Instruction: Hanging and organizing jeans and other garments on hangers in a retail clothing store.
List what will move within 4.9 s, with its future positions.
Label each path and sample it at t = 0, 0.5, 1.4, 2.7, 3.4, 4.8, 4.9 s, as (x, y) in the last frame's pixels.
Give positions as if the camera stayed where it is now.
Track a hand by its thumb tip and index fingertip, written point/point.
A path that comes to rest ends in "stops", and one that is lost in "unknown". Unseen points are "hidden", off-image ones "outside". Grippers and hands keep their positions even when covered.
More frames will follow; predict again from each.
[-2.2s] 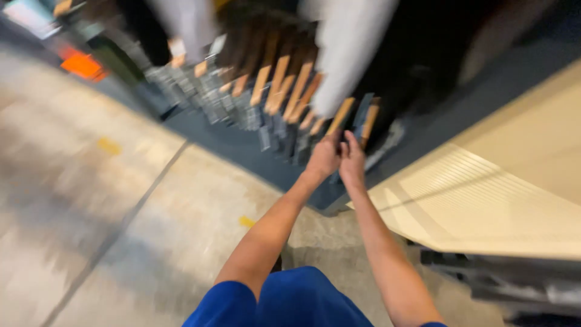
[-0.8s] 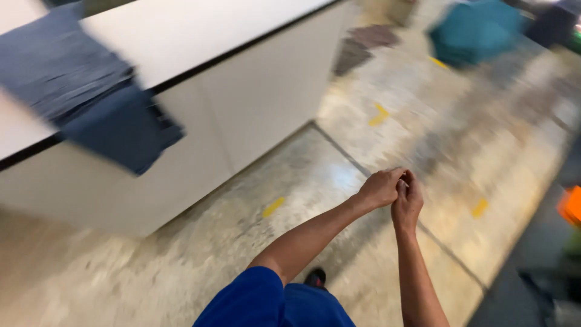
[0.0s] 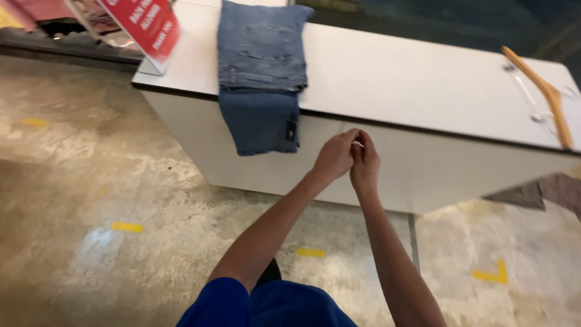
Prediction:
folded blue jeans: (261, 73) (267, 66) (267, 82) (334, 116) (410, 183) (405, 114) (401, 104)
left hand: (351, 150)/(358, 134) (289, 85)/(288, 60) (257, 34)/(252, 28) (269, 69)/(280, 75) (358, 146)/(348, 133) (356, 58)/(358, 48) (355, 47)/(358, 34)
right hand: (357, 144)/(359, 131) (306, 80)/(315, 74) (297, 9)/(282, 23) (391, 107)/(385, 91) (479, 178)/(471, 155) (467, 94)/(474, 83) (462, 81)/(467, 75)

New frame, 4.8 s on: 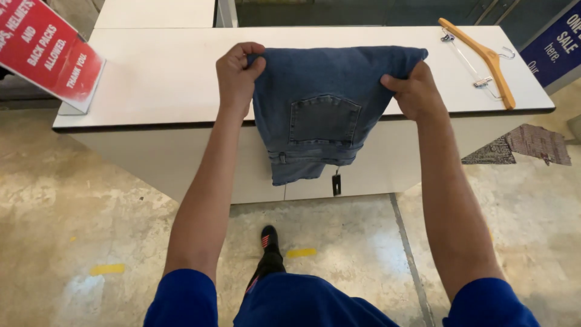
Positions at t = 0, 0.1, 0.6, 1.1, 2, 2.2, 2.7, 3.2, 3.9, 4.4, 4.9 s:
folded blue jeans: (327, 109) (322, 97) (307, 86) (305, 81) (306, 67) stops
wooden clip hanger: (488, 57) (488, 57) (488, 57) (488, 57) (488, 57) (488, 57) (488, 57) (493, 52) (454, 22) outside (298, 30)
left hand: (264, 61)/(263, 51) (263, 49)/(261, 35) (266, 31)/(261, 25) (277, 39)/(270, 36) (294, 50)/(285, 34) (303, 55)/(293, 37) (410, 65)/(411, 50) (480, 88)/(488, 72) (447, 64)/(447, 47) (343, 30)/(336, 30) (335, 26)/(333, 32)
right hand: (384, 76)/(389, 64) (379, 64)/(383, 56) (355, 36)/(356, 42) (329, 46)/(339, 26) (298, 54)/(303, 39) (315, 54)/(322, 36) (423, 60)/(430, 51) (495, 79)/(514, 77) (459, 57)/(465, 52) (342, 15)/(341, 5) (368, 9)/(373, 6)

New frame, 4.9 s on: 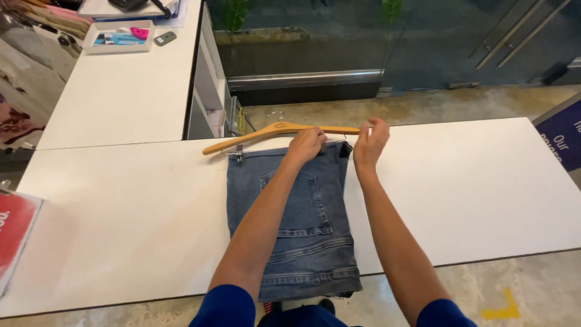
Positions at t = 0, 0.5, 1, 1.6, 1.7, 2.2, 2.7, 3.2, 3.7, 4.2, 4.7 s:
wooden clip hanger: (281, 128) (285, 124) (291, 127) (293, 124) (294, 125) (294, 123) (291, 125) (288, 125) (284, 123) (286, 110) (321, 123)
left hand: (324, 137)/(322, 139) (326, 130)/(325, 126) (326, 130)/(325, 127) (323, 139)/(318, 123) (312, 141)/(311, 123) (247, 152)/(241, 145) (247, 156)/(242, 151) (242, 152)/(224, 145) (238, 145)/(221, 147) (262, 139)/(260, 132) (320, 130)/(322, 123)
right hand: (364, 123)/(370, 119) (331, 149)/(334, 146) (329, 148)/(331, 145) (337, 125)/(335, 125) (313, 127)/(310, 126) (254, 143)/(249, 130) (243, 123)/(252, 131) (242, 128)/(250, 136) (243, 134)/(250, 135) (298, 119)/(297, 106) (330, 129)/(331, 118)

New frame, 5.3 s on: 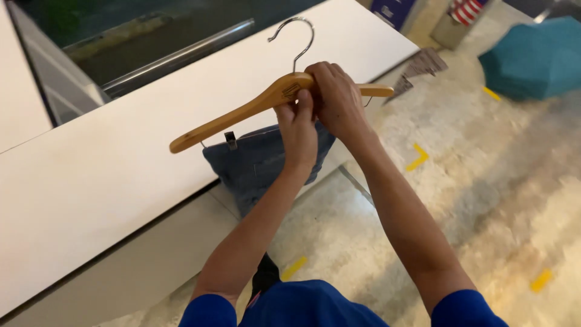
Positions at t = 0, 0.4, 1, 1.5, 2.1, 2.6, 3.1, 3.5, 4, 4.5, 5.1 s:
folded blue jeans: (259, 168) (348, 170) (437, 215) outside outside outside outside outside outside outside outside
wooden clip hanger: (289, 88) (399, 132) (555, 222) outside hidden hidden hidden hidden hidden hidden hidden
left hand: (305, 91)/(306, 87) (404, 134)/(401, 131) (510, 237)/(505, 231) outside outside outside outside outside outside outside outside
right hand: (306, 96)/(309, 76) (411, 139)/(413, 129) (505, 247)/(522, 235) outside outside outside outside unknown

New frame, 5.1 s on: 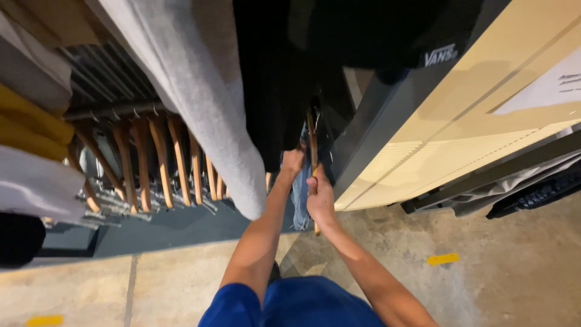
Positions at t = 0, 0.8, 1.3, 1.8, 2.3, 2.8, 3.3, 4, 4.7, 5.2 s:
folded blue jeans: (301, 195) (302, 184) (295, 188) (307, 184) (298, 195) hidden hidden hidden hidden hidden
wooden clip hanger: (314, 154) (311, 141) (295, 150) (312, 130) (295, 156) (295, 156) (295, 156) hidden hidden hidden
wooden hanger with jeans: hidden hidden hidden hidden hidden hidden (199, 156) (199, 156) (222, 135) (236, 136)
wooden hanger with jeans: hidden hidden hidden hidden hidden hidden (185, 164) (185, 164) (201, 138) (201, 136)
left hand: (304, 145)/(305, 143) (297, 140)/(296, 145) (282, 156)/(278, 142) (295, 154)/(289, 140) (288, 158)/(281, 144) (260, 154)/(254, 143) (239, 166)/(231, 154) (248, 167)/(234, 146) (223, 160)/(213, 154) (229, 166)/(216, 152)
right hand: (313, 179)/(318, 164) (302, 142)/(305, 127) (300, 145)/(301, 130) (320, 132)/(318, 130) (294, 147)/(294, 136) (276, 151)/(282, 142) (277, 147)/(280, 141) (263, 151)/(258, 146) (232, 152)/(232, 143) (245, 153)/(245, 147)

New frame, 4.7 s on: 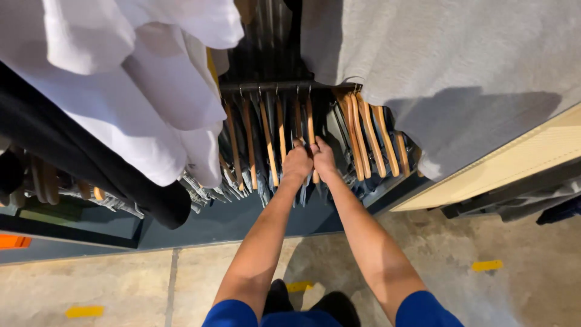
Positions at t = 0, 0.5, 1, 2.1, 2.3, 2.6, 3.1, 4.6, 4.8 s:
wooden hanger with jeans: (310, 125) (321, 127) (318, 135) (318, 135) (318, 135) (318, 135) hidden hidden hidden
wooden hanger with jeans: (299, 125) (306, 122) (302, 131) (283, 131) (283, 131) (283, 131) hidden hidden hidden
wooden hanger with jeans: (281, 132) (281, 132) (276, 124) (257, 124) (266, 125) (270, 128) hidden hidden hidden
left hand: (311, 150)/(298, 144) (320, 155)/(305, 142) (284, 160)/(269, 136) (259, 149)/(240, 140) (267, 153)/(261, 154) (265, 160)/(261, 157) (243, 165)/(232, 156) (214, 150)/(191, 127) (216, 156)/(212, 144)
right hand: (312, 144)/(311, 135) (325, 146)/(323, 139) (298, 144)/(306, 127) (259, 146)/(259, 139) (271, 146)/(273, 136) (270, 147)/(269, 140) (244, 160)/(246, 148) (229, 128)/(231, 119) (212, 140)/(215, 130)

